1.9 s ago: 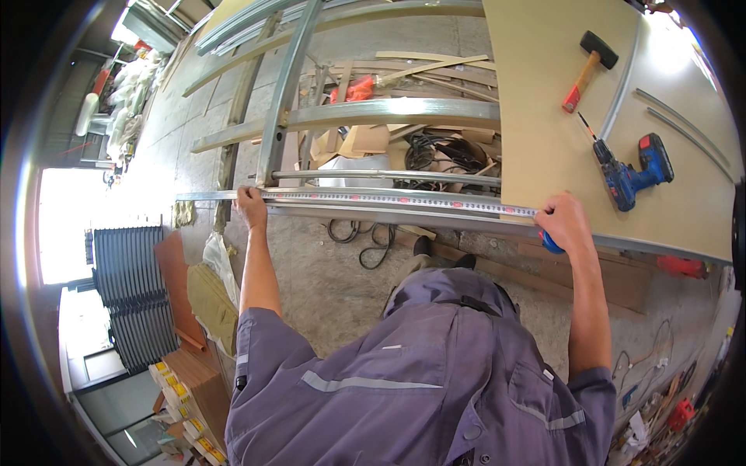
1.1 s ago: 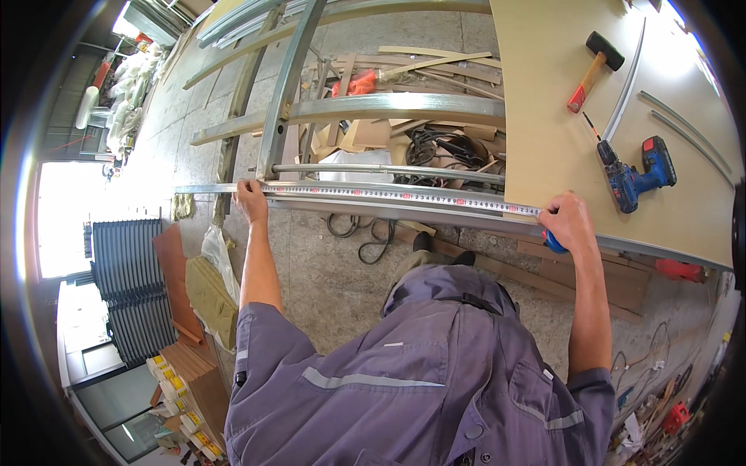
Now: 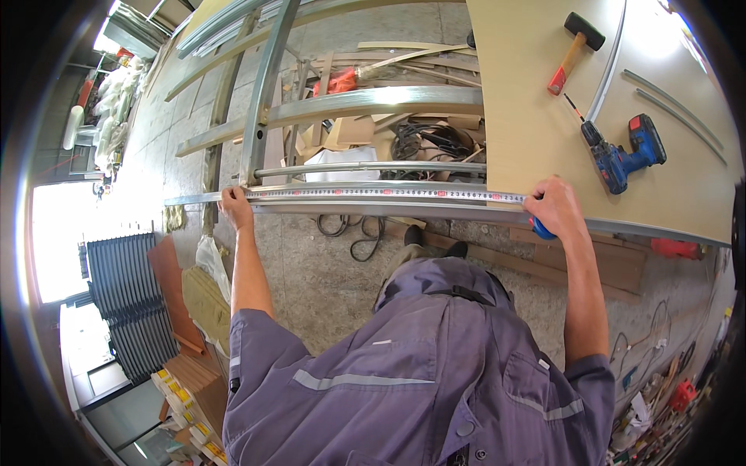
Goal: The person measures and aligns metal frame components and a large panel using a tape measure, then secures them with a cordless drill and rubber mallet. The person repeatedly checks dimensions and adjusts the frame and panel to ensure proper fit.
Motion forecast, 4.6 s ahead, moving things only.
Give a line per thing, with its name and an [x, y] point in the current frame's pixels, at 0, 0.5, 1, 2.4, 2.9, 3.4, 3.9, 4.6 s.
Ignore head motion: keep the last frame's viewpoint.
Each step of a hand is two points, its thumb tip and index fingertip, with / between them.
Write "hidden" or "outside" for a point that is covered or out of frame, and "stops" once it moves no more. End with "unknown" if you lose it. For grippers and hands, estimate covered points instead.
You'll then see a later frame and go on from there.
blue tape measure: [542, 228] [542, 228] [543, 229] [543, 237] [542, 242] [543, 233] [468, 271] [450, 234]
left hand: [237, 187]/[237, 190] [237, 187]/[237, 190] [237, 187]/[235, 190] [232, 190]/[233, 193] [231, 191]/[230, 195] [234, 189]/[233, 192] [237, 190]/[236, 192] [275, 161]/[275, 161]
right hand: [532, 201]/[535, 200] [530, 201]/[535, 201] [531, 202]/[538, 201] [533, 206]/[536, 206] [532, 208]/[536, 209] [533, 204]/[537, 203] [443, 243]/[450, 245] [444, 200]/[445, 204]

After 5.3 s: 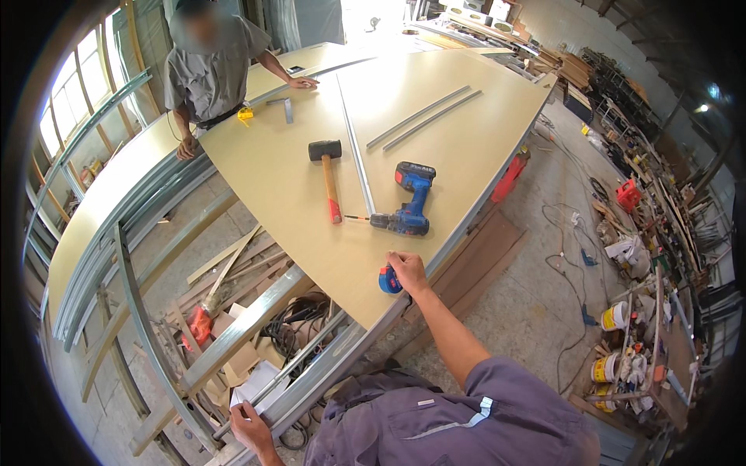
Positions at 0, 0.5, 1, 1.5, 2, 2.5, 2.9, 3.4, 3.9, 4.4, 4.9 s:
left hand: [244, 404]/[245, 410] [244, 404]/[245, 411] [245, 404]/[246, 411] [245, 404]/[246, 411] [246, 405]/[246, 412] [245, 405]/[246, 411] [246, 404]/[246, 411] [245, 404]/[246, 411] [247, 403]/[247, 411] [258, 397]/[258, 401] [300, 372]/[303, 373]

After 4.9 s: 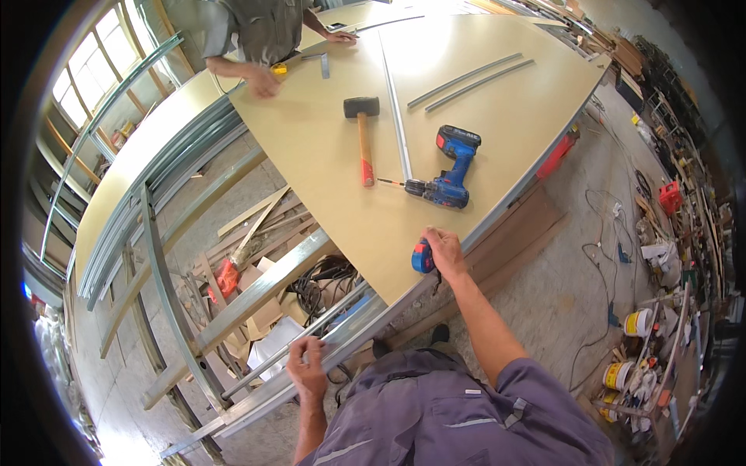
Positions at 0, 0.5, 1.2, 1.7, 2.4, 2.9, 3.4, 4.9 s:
blue tape measure: [423, 257] [463, 322] [537, 289] [561, 249] [585, 204] [602, 169] [603, 148] [613, 109]
left hand: [312, 343]/[316, 343] [465, 321]/[445, 291] [555, 283]/[531, 267] [579, 243]/[567, 249] [599, 200]/[590, 201] [611, 168]/[605, 170] [615, 141]/[611, 144] [615, 105]/[614, 108]
right hand: [425, 232]/[422, 248] [455, 299]/[450, 307] [540, 272]/[533, 279] [595, 251]/[588, 252] [635, 248]/[630, 247] [638, 193]/[634, 194] [653, 197]/[649, 196] [617, 111]/[616, 112]

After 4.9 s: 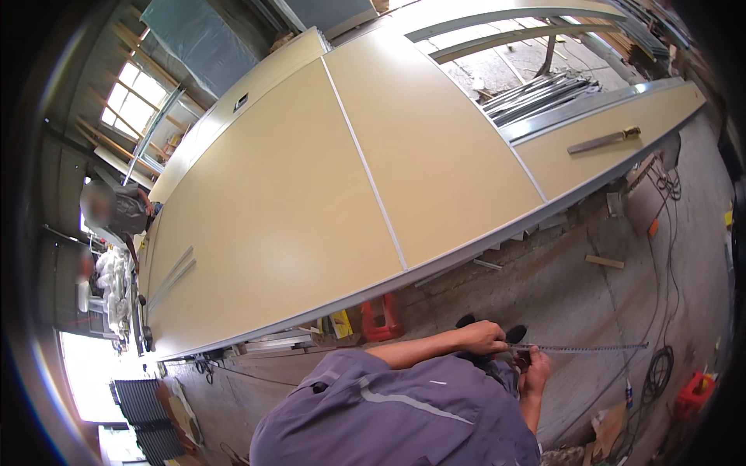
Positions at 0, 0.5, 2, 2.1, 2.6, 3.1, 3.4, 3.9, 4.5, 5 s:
blue tape measure: [495, 347] [516, 312] [489, 294] [471, 288] [377, 272] stops
left hand: [505, 347]/[496, 348] [534, 301]/[524, 309] [493, 267]/[495, 274] [469, 260]/[475, 268] [353, 256]/[366, 256] stops
right hand: [534, 346]/[525, 349] [574, 281]/[567, 287] [556, 223]/[549, 231] [554, 212]/[548, 221] [552, 176]/[548, 180] stops

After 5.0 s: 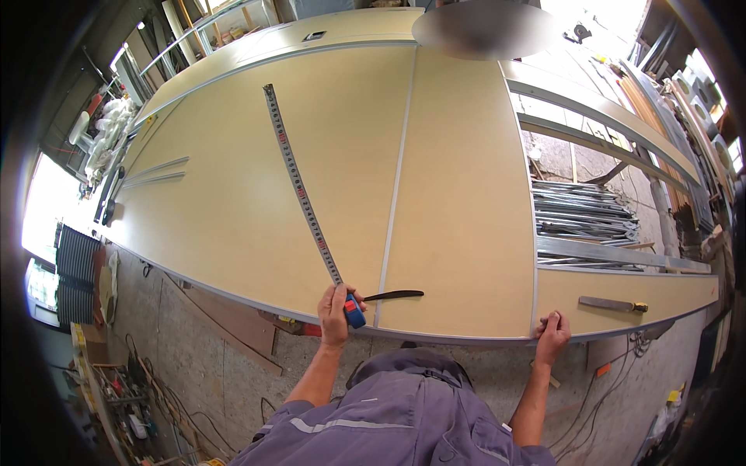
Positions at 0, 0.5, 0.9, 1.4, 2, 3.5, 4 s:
blue tape measure: [353, 312] [353, 312] [352, 313] [350, 312] [346, 308] [475, 334] [535, 329]
left hand: [340, 287]/[352, 292] [339, 288]/[351, 291] [338, 287]/[349, 292] [337, 286]/[348, 292] [332, 284]/[342, 288] [482, 311]/[483, 312] [387, 229]/[395, 227]
right hand: [556, 313]/[550, 312] [555, 314]/[550, 312] [554, 314]/[548, 313] [552, 314]/[547, 312] [550, 315]/[545, 313] [471, 324]/[470, 294] [519, 315]/[510, 320]

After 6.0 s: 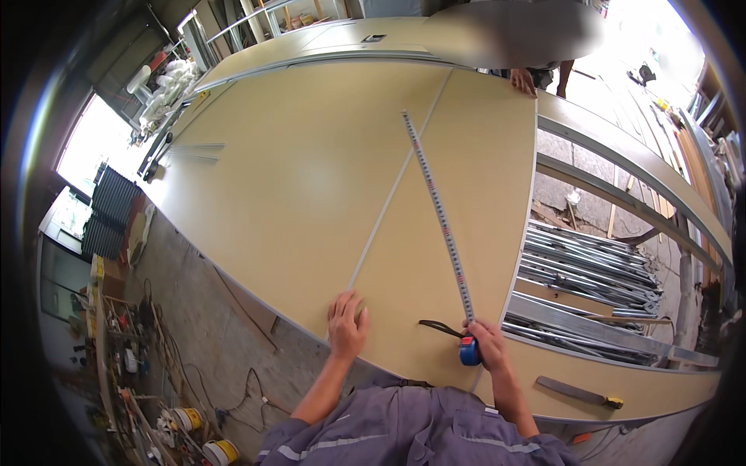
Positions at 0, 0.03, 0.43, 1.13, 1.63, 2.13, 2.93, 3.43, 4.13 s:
blue tape measure: [470, 351] [468, 352] [470, 348] [433, 361] [359, 326] [245, 299] [194, 274] [177, 252] [166, 205]
left hand: [364, 313]/[359, 300] [364, 314]/[359, 300] [367, 313]/[361, 303] [317, 362]/[326, 360] [310, 425]/[316, 430] [306, 420]/[312, 424] [224, 369]/[230, 374] [192, 332]/[197, 335] [176, 308]/[181, 314]
right hand: [471, 324]/[464, 326] [469, 325]/[462, 327] [474, 322]/[466, 325] [437, 337]/[432, 339] [354, 304]/[353, 305] [236, 280]/[237, 285] [190, 260]/[191, 264] [175, 239]/[176, 243] [164, 195]/[166, 199]

